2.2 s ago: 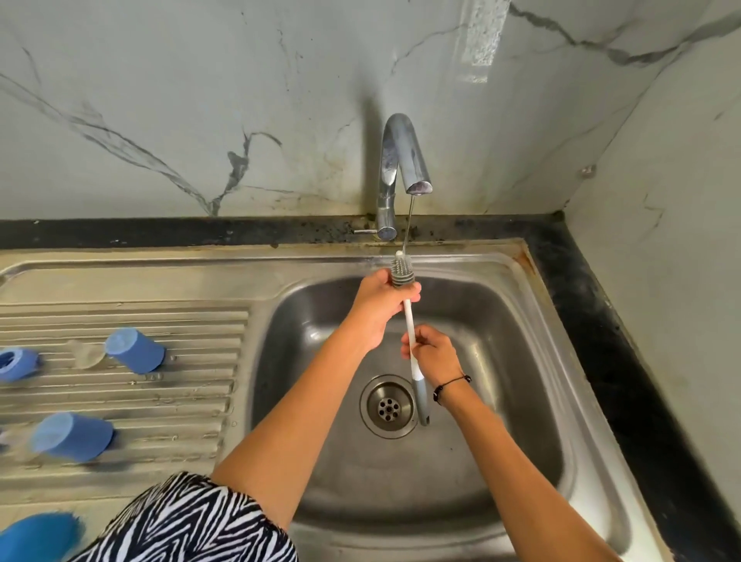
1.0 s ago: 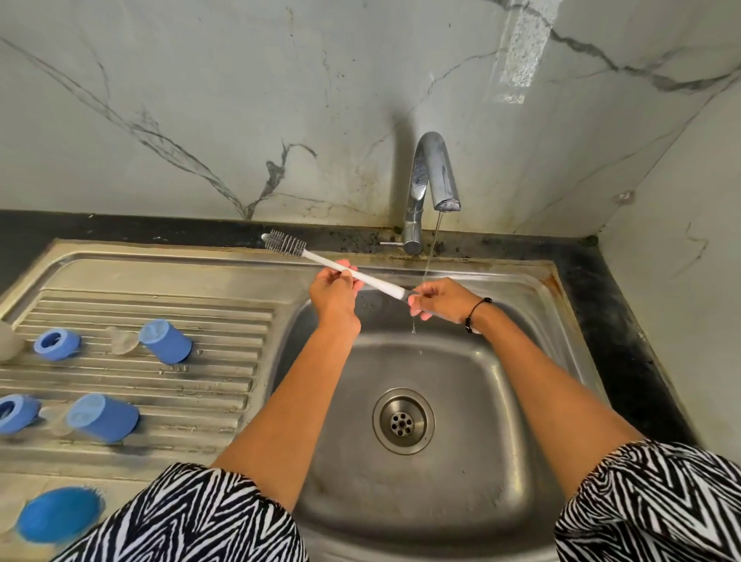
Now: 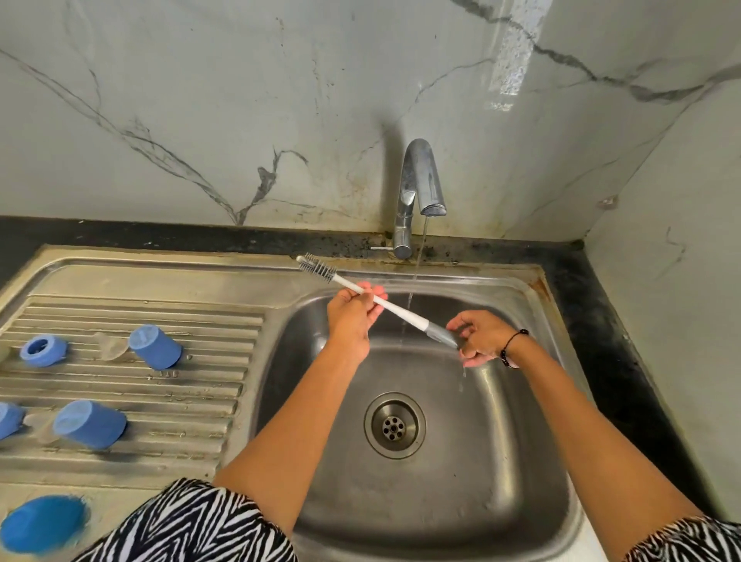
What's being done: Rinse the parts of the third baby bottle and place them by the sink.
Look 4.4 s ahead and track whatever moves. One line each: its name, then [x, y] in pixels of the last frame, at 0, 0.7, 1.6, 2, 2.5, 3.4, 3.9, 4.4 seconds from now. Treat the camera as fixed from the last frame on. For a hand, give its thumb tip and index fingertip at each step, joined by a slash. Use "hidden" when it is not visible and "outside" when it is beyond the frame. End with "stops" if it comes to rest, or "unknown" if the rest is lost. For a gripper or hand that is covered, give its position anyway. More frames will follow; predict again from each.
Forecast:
white and grey bottle brush: [382, 302] [434, 290] [399, 263] [397, 267] [396, 267] [400, 261] stops
left hand: [373, 293]/[374, 286] [421, 282]/[431, 283] [364, 267]/[371, 263] [365, 276]/[367, 269] [374, 272]/[379, 265] [391, 255]/[404, 230] [346, 368]/[348, 337] [163, 551]/[180, 501]
right hand: [467, 359]/[447, 336] [525, 328]/[521, 312] [478, 264]/[469, 253] [473, 270]/[466, 259] [459, 269]/[455, 253] [418, 234]/[413, 238] [369, 338]/[350, 333] [202, 487]/[185, 476]

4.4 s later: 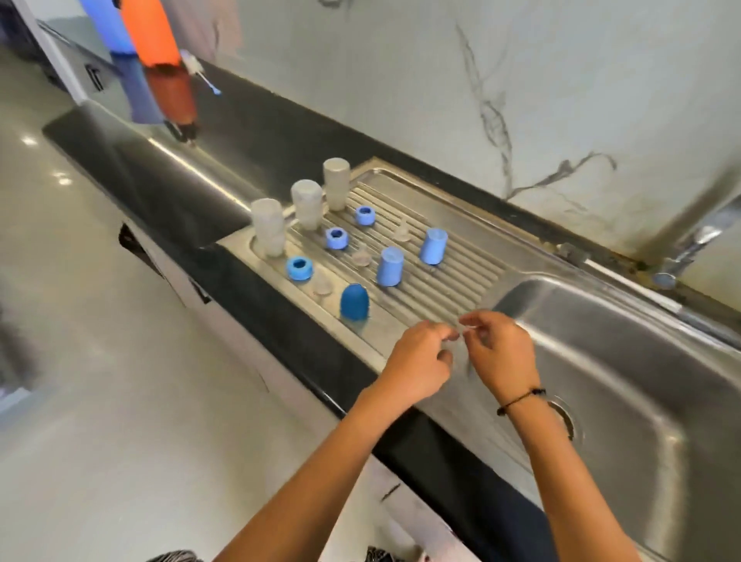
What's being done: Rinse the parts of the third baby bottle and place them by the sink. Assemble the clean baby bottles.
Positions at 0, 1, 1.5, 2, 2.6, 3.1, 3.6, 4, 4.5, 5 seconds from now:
clear wide baby bottle: [269, 227] [267, 215] [256, 193] [253, 197] [243, 197] [248, 189] [246, 200] [261, 221] [274, 226] [269, 220]
turquoise screw ring: [300, 269] [300, 269] [300, 269] [294, 269] [302, 241] [304, 236] [299, 234] [294, 228] [301, 247] [286, 251]
left hand: [444, 347]/[455, 330] [260, 212]/[260, 192] [255, 187]/[257, 165] [250, 190]/[252, 168] [240, 183]/[240, 174] [241, 174]/[244, 172] [236, 186]/[243, 196] [255, 240]/[276, 205] [274, 243]/[290, 206] [248, 222]/[251, 225]
right hand: [470, 331]/[459, 320] [295, 228]/[293, 221] [309, 236]/[308, 230] [295, 255]/[299, 248] [284, 228]/[304, 225] [287, 225]/[307, 218] [279, 223]/[301, 212] [275, 218]/[295, 206] [281, 237]/[304, 226] [264, 247]/[283, 231]

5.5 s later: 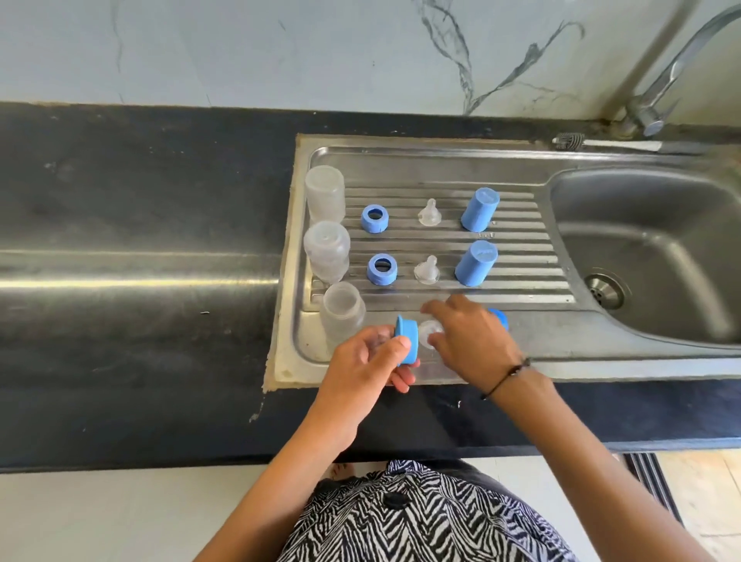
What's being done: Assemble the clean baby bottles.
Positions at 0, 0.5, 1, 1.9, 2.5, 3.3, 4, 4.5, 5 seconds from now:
turquoise screw ring: [406, 341] [409, 312] [401, 288] [419, 294] [434, 267] [432, 245] [422, 261] [419, 271] [408, 305]
clear wide bottle nipple: [431, 334] [434, 314] [445, 272] [419, 294] [432, 269] [432, 256] [421, 265] hidden hidden
left hand: [406, 340]/[413, 339] [406, 311]/[415, 314] [392, 282]/[419, 290] [445, 312]/[426, 276] [460, 281]/[447, 257] [457, 241]/[443, 239] [435, 257]/[436, 250] [434, 277]/[432, 258] [362, 319]/[312, 266]
right hand: [436, 322]/[425, 299] [450, 306]/[451, 307] [447, 286]/[463, 273] [443, 295]/[414, 290] [438, 295]/[428, 285] [437, 272]/[432, 278] [426, 284]/[420, 300] [394, 284]/[407, 249] [395, 316]/[399, 285]

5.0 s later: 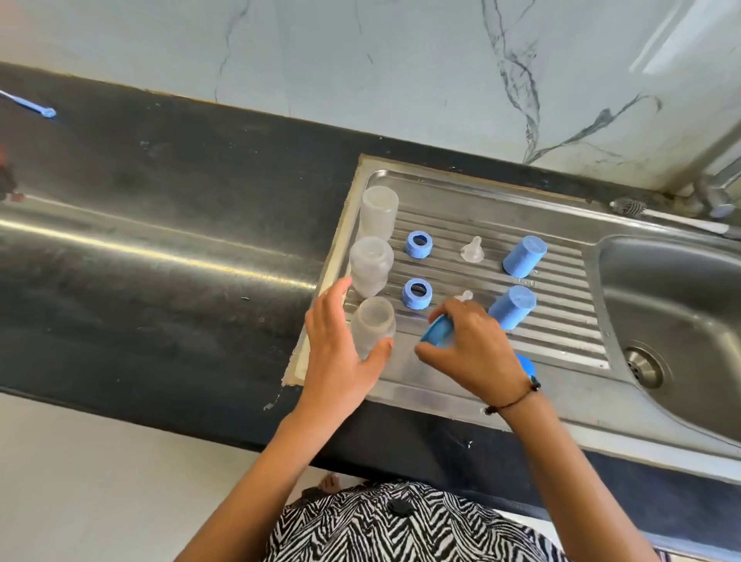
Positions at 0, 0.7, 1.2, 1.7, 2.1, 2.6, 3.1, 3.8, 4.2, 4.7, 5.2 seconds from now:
clear wide baby bottle: [372, 328] [394, 332] [421, 323] [426, 329] [422, 336] [446, 339] [455, 342] [450, 337] [441, 333] [447, 343] [451, 348]
turquoise screw ring: [438, 333] [416, 314] [450, 308] [453, 321] [454, 301] [477, 292] [486, 297] [474, 307] [464, 306] [471, 322] [481, 338]
clear wide bottle nipple: hidden [426, 304] [464, 303] [468, 294] [471, 286] [490, 274] [503, 282] [488, 291] [478, 291] [490, 310] hidden
blue domed bottle cap: [524, 369] [524, 369] [524, 369] [524, 369] [524, 369] [524, 369] [524, 369] [524, 369] [546, 354] [551, 331] [513, 334]
left hand: [391, 336]/[355, 276] [424, 345]/[411, 288] [443, 338]/[435, 286] [449, 339]/[442, 289] [464, 344]/[453, 301] [487, 337]/[501, 311] [503, 341]/[508, 318] [483, 337]/[463, 311] [473, 338]/[455, 311] [475, 355]/[464, 321] [486, 369]/[495, 322]
right hand: [422, 341]/[432, 311] [421, 327]/[385, 298] [452, 262]/[460, 303] [431, 295]/[458, 308] [444, 328]/[446, 284] [484, 300]/[452, 263] [492, 291]/[450, 271] [501, 339]/[524, 316] [508, 354]/[505, 337] [516, 337]/[540, 305] [508, 358]/[488, 308]

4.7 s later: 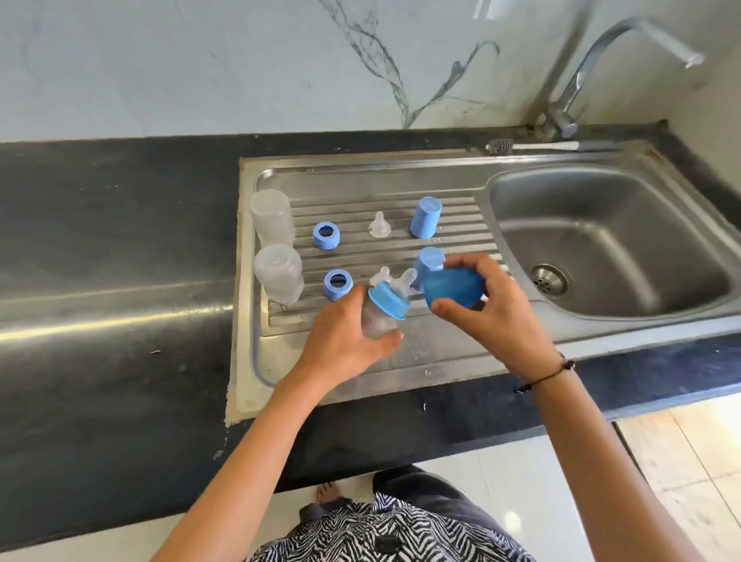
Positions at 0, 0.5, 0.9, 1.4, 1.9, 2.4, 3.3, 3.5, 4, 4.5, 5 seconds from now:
clear wide baby bottle: [374, 327] [377, 330] [418, 299] [469, 286] [488, 287] [501, 252] [437, 158] [430, 160] stops
turquoise screw ring: [389, 300] [400, 312] [438, 288] [482, 260] [489, 234] [496, 208] [438, 145] [432, 143] [437, 136] stops
blue domed bottle cap: [453, 289] [418, 304] [460, 274] [509, 238] [526, 251] [502, 183] [441, 128] [435, 126] [440, 120] stops
left hand: [403, 328]/[384, 300] [413, 339]/[410, 292] [438, 298]/[419, 259] [504, 277]/[479, 252] [512, 281]/[481, 254] [531, 205]/[490, 196] [429, 154]/[427, 137] [420, 159]/[423, 140] [421, 176]/[407, 148] [331, 267]/[334, 234] [269, 266]/[230, 266]
right hand: [432, 299]/[443, 264] [427, 323]/[394, 285] [433, 259]/[456, 275] [530, 227]/[503, 199] [512, 243]/[512, 238] [516, 248]/[505, 217] [437, 169]/[446, 142] [431, 168]/[441, 139] [447, 167]/[465, 131] [398, 237]/[379, 218] [343, 270]/[333, 260]

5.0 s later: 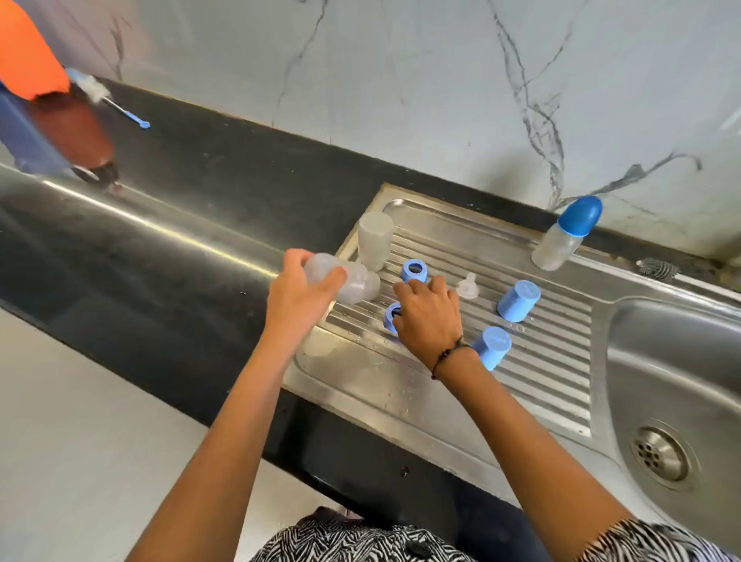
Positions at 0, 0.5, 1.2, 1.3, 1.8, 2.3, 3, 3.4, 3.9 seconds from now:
clear narrow-neck baby bottle: [342, 279] [316, 310] [356, 305] [356, 312] [376, 339] stops
periwinkle blue screw ring: [395, 317] [397, 308] [408, 316] [411, 315] [416, 323] [420, 345] [412, 376] [424, 392] [443, 400]
small clear bottle nipple: [440, 337] [440, 337] [440, 337] [440, 337] [440, 337] [440, 337] [440, 337] [433, 323] [475, 359]
left hand: [340, 270]/[315, 256] [301, 297]/[307, 289] [355, 294]/[335, 298] [355, 302]/[346, 316] [389, 356]/[370, 314] [371, 367]/[341, 313] [430, 391]/[424, 350] [446, 407]/[437, 372] [469, 420]/[473, 383]
right hand: [404, 306]/[402, 294] [391, 311]/[394, 295] [399, 317]/[406, 301] [402, 316]/[409, 301] [413, 322]/[416, 300] [403, 349]/[420, 321] [443, 325]/[442, 316] [453, 317]/[449, 321] [494, 359]/[497, 366]

